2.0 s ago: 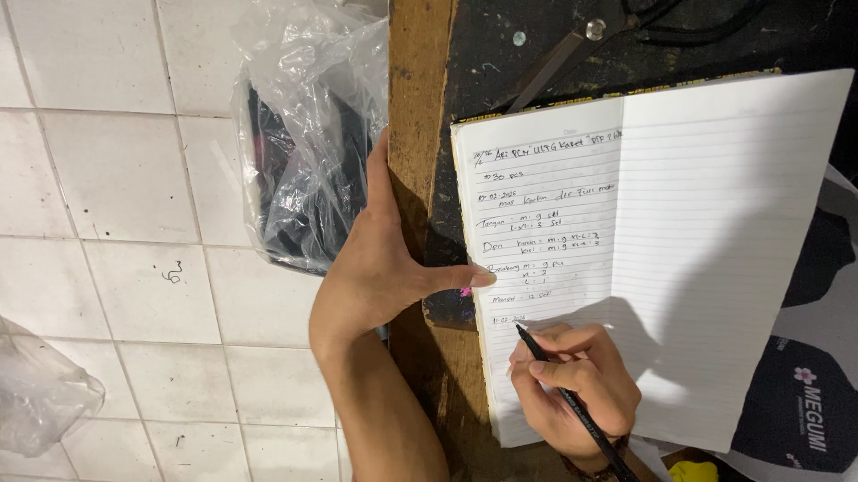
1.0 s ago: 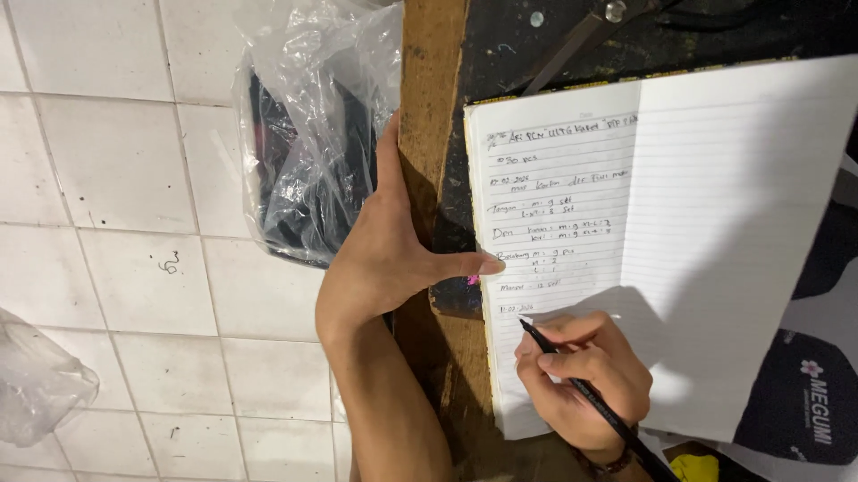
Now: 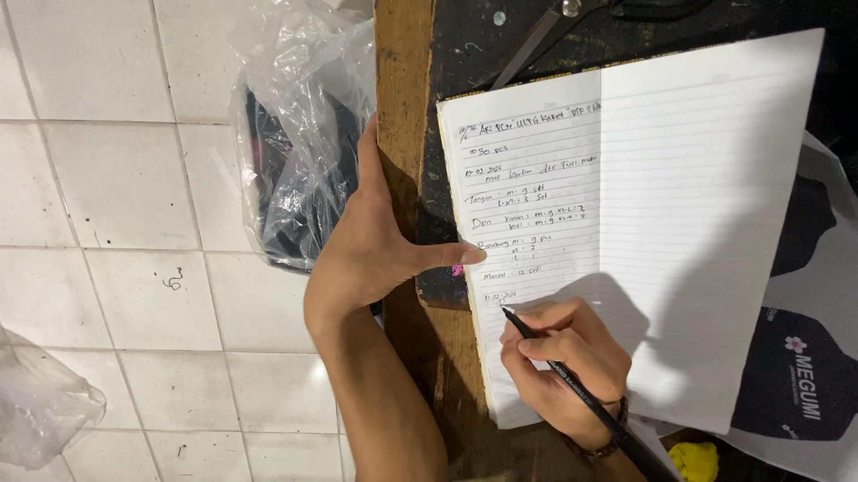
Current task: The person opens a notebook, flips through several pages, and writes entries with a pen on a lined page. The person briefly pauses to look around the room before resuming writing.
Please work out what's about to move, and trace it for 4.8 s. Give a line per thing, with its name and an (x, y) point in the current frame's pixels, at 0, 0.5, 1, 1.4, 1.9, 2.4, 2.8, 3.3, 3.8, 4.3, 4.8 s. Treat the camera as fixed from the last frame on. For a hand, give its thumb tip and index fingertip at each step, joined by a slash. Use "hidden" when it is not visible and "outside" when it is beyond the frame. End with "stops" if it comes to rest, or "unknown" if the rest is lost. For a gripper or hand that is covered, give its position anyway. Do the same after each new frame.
black pen: (581, 390) (584, 389) (587, 387) (583, 387) (599, 388) (599, 387) (602, 390) (599, 390) (595, 388) (602, 387) (630, 382)
left hand: (479, 257)/(377, 113) (479, 256)/(380, 114) (482, 254)/(385, 112) (482, 253)/(383, 112) (482, 253)/(390, 111) stops
right hand: (510, 329)/(528, 352) (516, 326)/(535, 349) (522, 327)/(538, 353) (521, 322)/(535, 347) (534, 325)/(551, 351) (533, 325)/(548, 346) (536, 325)/(553, 352) (534, 320)/(550, 344) (541, 318)/(551, 347) (535, 321)/(554, 347) (553, 322)/(581, 349)

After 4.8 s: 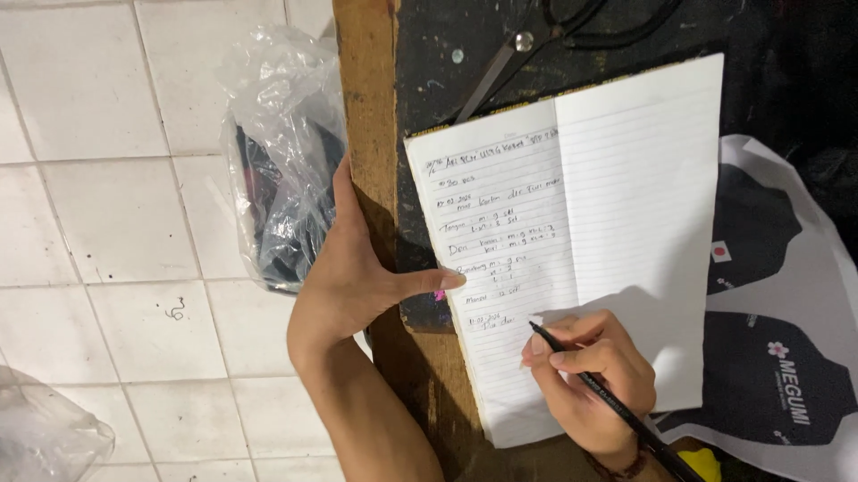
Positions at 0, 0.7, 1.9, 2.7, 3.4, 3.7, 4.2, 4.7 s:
black pen: (611, 399) (597, 392) (592, 392) (604, 393) stops
left hand: (460, 277)/(362, 143) (466, 274)/(384, 149) (465, 273)/(375, 140) stops
right hand: (535, 342)/(562, 368) (543, 338)/(556, 363) (535, 334)/(552, 359) (553, 329)/(565, 356) stops

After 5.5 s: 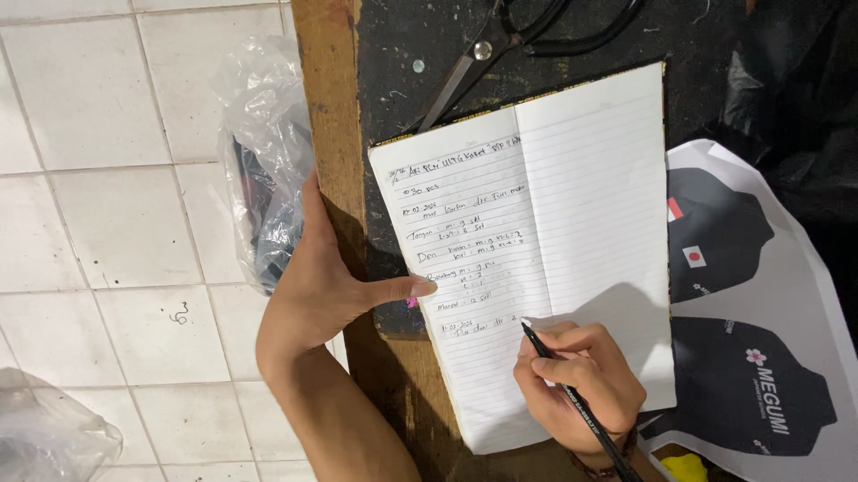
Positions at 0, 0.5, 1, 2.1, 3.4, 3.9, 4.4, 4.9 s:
black pen: (578, 402) (577, 400) (580, 403) (578, 401) (508, 418) (514, 427) (553, 475) (572, 476)
left hand: (430, 283)/(337, 152) (429, 284)/(342, 153) (428, 283)/(342, 153) (427, 285)/(340, 154) (421, 288)/(321, 161) (419, 286)/(309, 156) (417, 169)/(384, 136) (430, 179)/(396, 152)
right hand: (529, 337)/(540, 366) (529, 339)/(540, 362) (530, 336)/(540, 364) (533, 336)/(540, 360) (472, 380)/(468, 380) (463, 374)/(468, 387) (478, 400)/(489, 412) (499, 412)/(521, 433)

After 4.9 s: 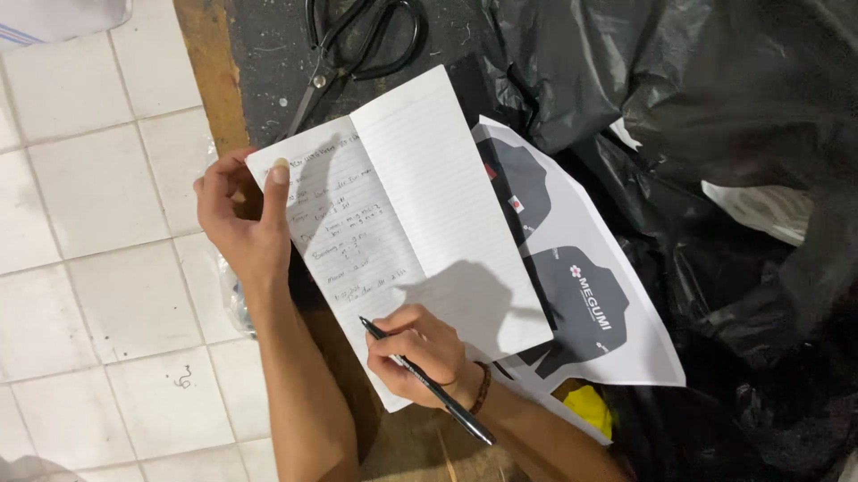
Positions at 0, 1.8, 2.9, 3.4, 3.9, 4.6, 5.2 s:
open lined notebook: (405, 238) hidden outside outside outside outside outside
black pen: (426, 380) hidden hidden hidden hidden outside outside

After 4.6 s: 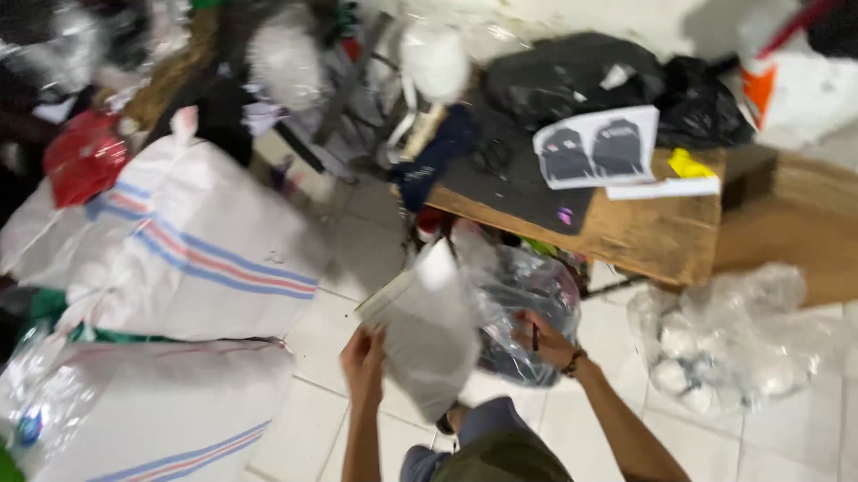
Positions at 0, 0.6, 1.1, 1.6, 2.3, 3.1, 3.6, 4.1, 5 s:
open lined notebook: (424, 329) (588, 358) (633, 239) (617, 202) (619, 197) (613, 191) stops
black pen: (535, 337) (679, 341) (706, 244) (668, 220) (666, 220) (671, 201) (661, 203) (652, 217) (651, 213)
left hand: (382, 329)/(369, 353) (529, 358)/(524, 360) (598, 226)/(587, 228) (603, 214)/(595, 206) (631, 235)/(610, 236) (620, 228)/(618, 228) stops
right hand: (511, 333)/(511, 318) (637, 342)/(646, 343) (689, 229)/(697, 225) (652, 225)/(650, 206) (650, 217)/(642, 209) (669, 197)/(639, 209) (629, 220)/(629, 218) (624, 227)/(632, 225) (623, 226)/(634, 223)

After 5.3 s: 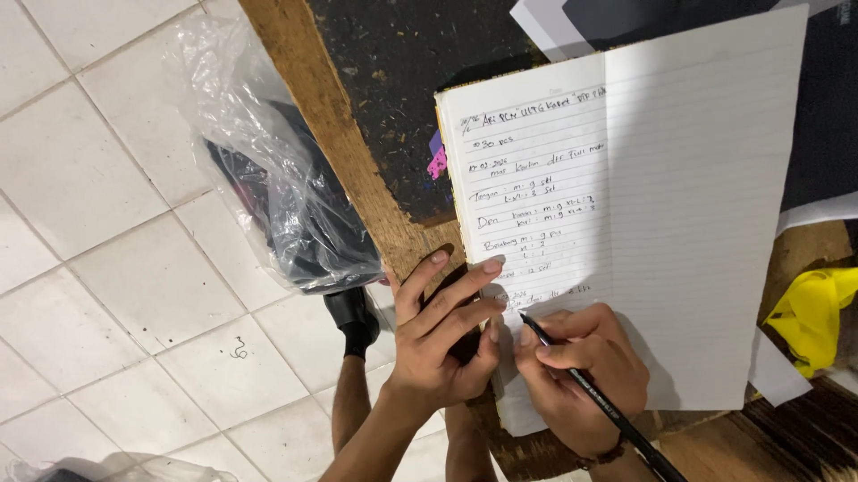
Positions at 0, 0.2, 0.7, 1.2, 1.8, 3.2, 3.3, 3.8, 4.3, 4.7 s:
open lined notebook: (615, 225) (615, 225) (615, 225) (615, 225) (615, 225) (615, 225) (615, 225) (615, 225) (615, 225) (656, 246)
black pen: (598, 398) (594, 396) (572, 401) (595, 403) (604, 406) (652, 422) (633, 427) (608, 451) (608, 445) (679, 412)
left hand: (488, 320)/(501, 311) (490, 320)/(502, 310) (473, 318)/(487, 310) (495, 322)/(503, 317) (495, 323)/(506, 317) (499, 333)/(507, 321) (497, 332)/(507, 323) (496, 337)/(506, 326) (498, 335)/(474, 279) (524, 298)/(469, 221)
right hand: (520, 330)/(544, 359) (517, 329)/(540, 357) (508, 327)/(525, 361) (526, 326)/(547, 362) (531, 327)/(554, 365) (559, 337)/(586, 353) (553, 348)/(561, 366) (532, 360)/(539, 389) (518, 363)/(539, 392) (573, 335)/(602, 370)

